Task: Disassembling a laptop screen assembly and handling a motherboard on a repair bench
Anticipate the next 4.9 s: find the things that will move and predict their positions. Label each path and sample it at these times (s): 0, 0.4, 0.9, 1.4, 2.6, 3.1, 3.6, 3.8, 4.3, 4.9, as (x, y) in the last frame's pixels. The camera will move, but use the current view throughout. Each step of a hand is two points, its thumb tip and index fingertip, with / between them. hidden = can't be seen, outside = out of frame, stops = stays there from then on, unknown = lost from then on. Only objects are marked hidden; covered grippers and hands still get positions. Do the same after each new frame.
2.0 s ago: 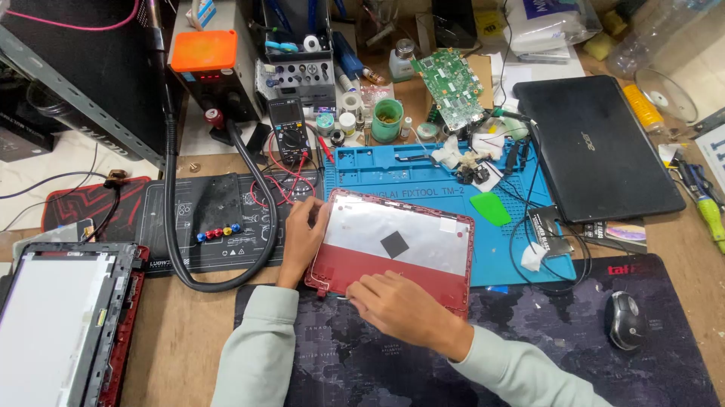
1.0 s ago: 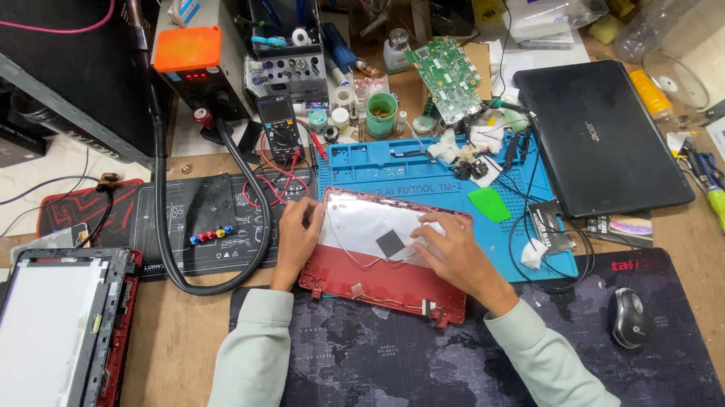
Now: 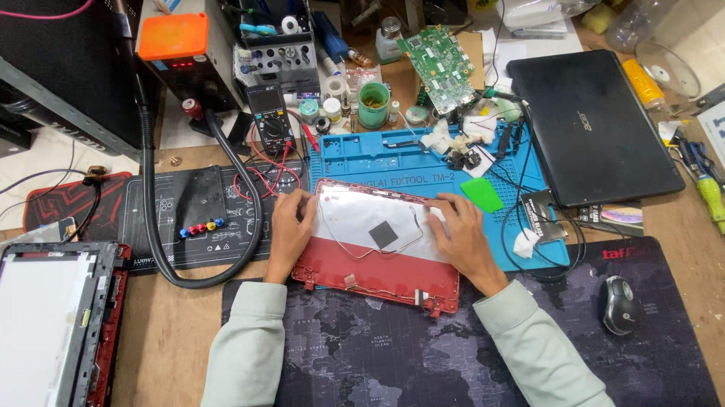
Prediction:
red laptop screen back cover: (378, 245) (379, 245) (379, 245) (380, 243) (372, 252) (371, 247) (368, 228) (374, 237) (386, 247) (383, 255)
left hand: (315, 199)/(315, 202) (309, 197)/(313, 201) (303, 198)/(307, 195) (301, 215)/(312, 205) (308, 214)/(312, 227) (325, 216)/(330, 221) (312, 221)/(321, 215) (319, 230)/(326, 227) (334, 242)/(331, 255) (335, 243)/(317, 276)
right hand: (429, 217)/(427, 206) (464, 201)/(451, 194) (462, 205)/(459, 195) (490, 205)/(478, 195) (420, 183)/(416, 158) (429, 179)/(425, 166) (439, 183)/(440, 169) (438, 185)/(439, 172) (434, 184)/(434, 170) (430, 181)/(416, 174)

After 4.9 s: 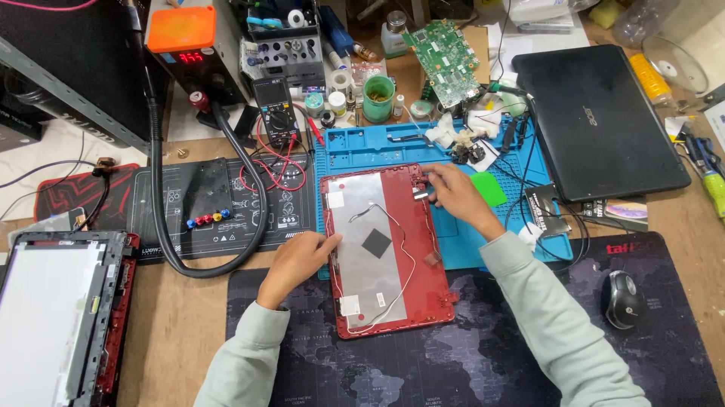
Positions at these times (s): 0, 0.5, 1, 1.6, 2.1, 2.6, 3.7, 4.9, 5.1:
red laptop screen back cover: (386, 249) (385, 250) (385, 251) (385, 251) (385, 251) (385, 251) (385, 252) (386, 270) (386, 270)
metal tweezers: hidden hidden hidden hidden (305, 42) (307, 44) (434, 185) (431, 204) (431, 209)
left hand: (339, 236)/(321, 268) (315, 179)/(317, 202) (323, 147)/(330, 171) (313, 145)/(323, 169) (313, 144)/(318, 169) (314, 145)/(321, 169) (330, 157)/(335, 167) (323, 186)/(324, 192) (328, 190)/(327, 196)
right hand: (434, 176)/(420, 168) (415, 168)/(410, 158) (370, 135)/(366, 130) (337, 79)/(337, 66) (308, 62)/(307, 37) (307, 51)/(305, 42) (425, 194)/(427, 188) (416, 216)/(413, 206) (418, 222)/(415, 215)

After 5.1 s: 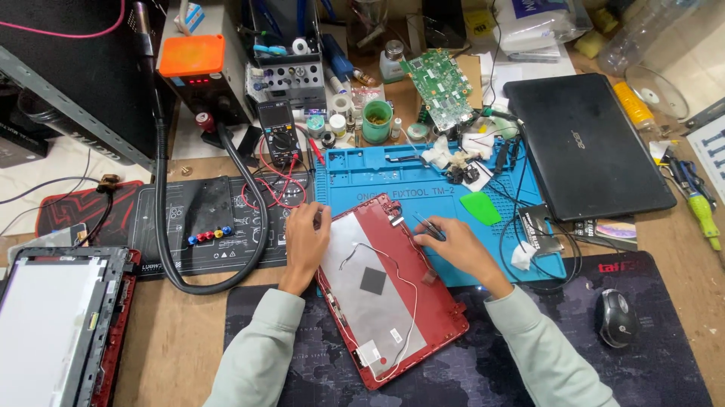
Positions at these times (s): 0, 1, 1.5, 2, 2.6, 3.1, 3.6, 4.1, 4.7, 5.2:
red laptop screen back cover: (385, 287) (382, 263) stops
metal tweezers: (429, 227) (409, 199) (423, 198) (425, 188) (432, 189) (440, 193) stops
left hand: (329, 208)/(328, 214) (321, 212)/(319, 216) (365, 212)/(365, 202) (375, 219)/(379, 207) (377, 222)/(380, 208) (393, 233)/(400, 215) (394, 234)/(403, 217) (395, 235)/(403, 216) (396, 235)/(404, 215) (395, 235)/(399, 209)
right hand: (417, 240)/(413, 233) (399, 209)/(397, 208) (421, 185)/(411, 179) (417, 193)/(415, 184) (425, 188)/(427, 184) (428, 196)/(430, 192) stops

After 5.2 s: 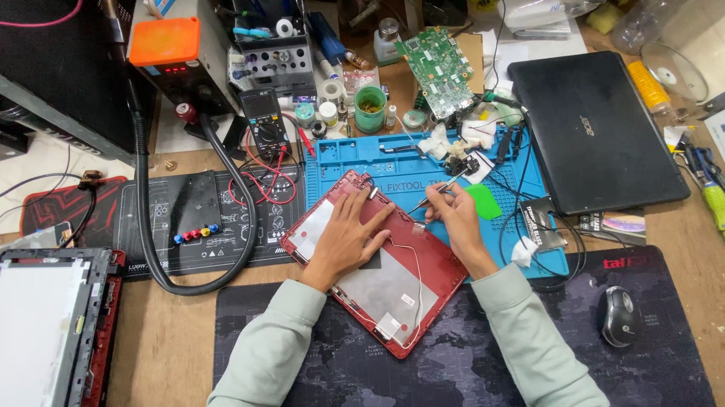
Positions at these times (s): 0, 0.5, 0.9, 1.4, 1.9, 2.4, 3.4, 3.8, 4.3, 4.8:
metal tweezers: (436, 192) (438, 181) (424, 173) (423, 180) (422, 182) (422, 182) (423, 181) (422, 181) (423, 180) (412, 168)
right hand: (427, 190)/(429, 190) (431, 177)/(433, 178) (412, 175)/(416, 172) (410, 181)/(414, 178) (409, 183)/(414, 179) (406, 185)/(411, 182) (411, 182)/(414, 179) (413, 180)/(415, 179) (412, 180)/(416, 179) (397, 171)/(403, 168)

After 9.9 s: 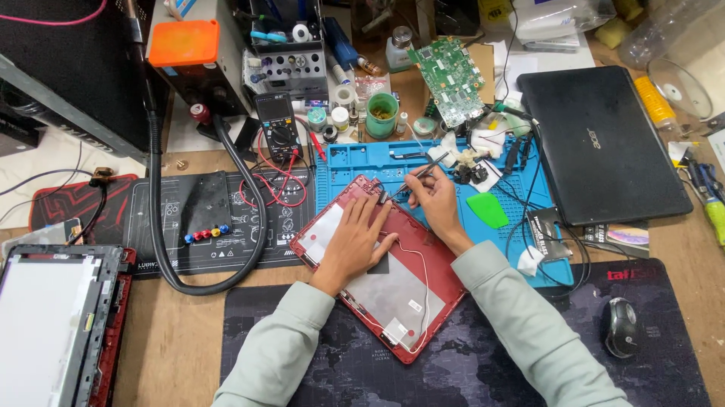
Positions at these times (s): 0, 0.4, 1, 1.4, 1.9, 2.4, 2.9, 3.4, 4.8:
metal tweezers: (420, 174) (422, 174) (425, 165) (419, 163) (417, 166) (415, 164) (415, 163) (412, 159) (384, 165)
left hand: (398, 235)/(391, 204) (372, 215)/(374, 198) (358, 207)/(360, 189) (358, 208)/(360, 190) (357, 208)/(360, 190) (357, 208)/(360, 189) (357, 208)/(365, 193) (358, 207)/(356, 188) (358, 208)/(352, 186)
right hand: (407, 179)/(411, 174) (411, 176)/(413, 172) (416, 163)/(418, 162) (406, 161)/(410, 161) (403, 165)/(407, 165) (402, 163)/(407, 162) (404, 163)/(406, 160) (403, 158)/(406, 156) (370, 167)/(373, 165)

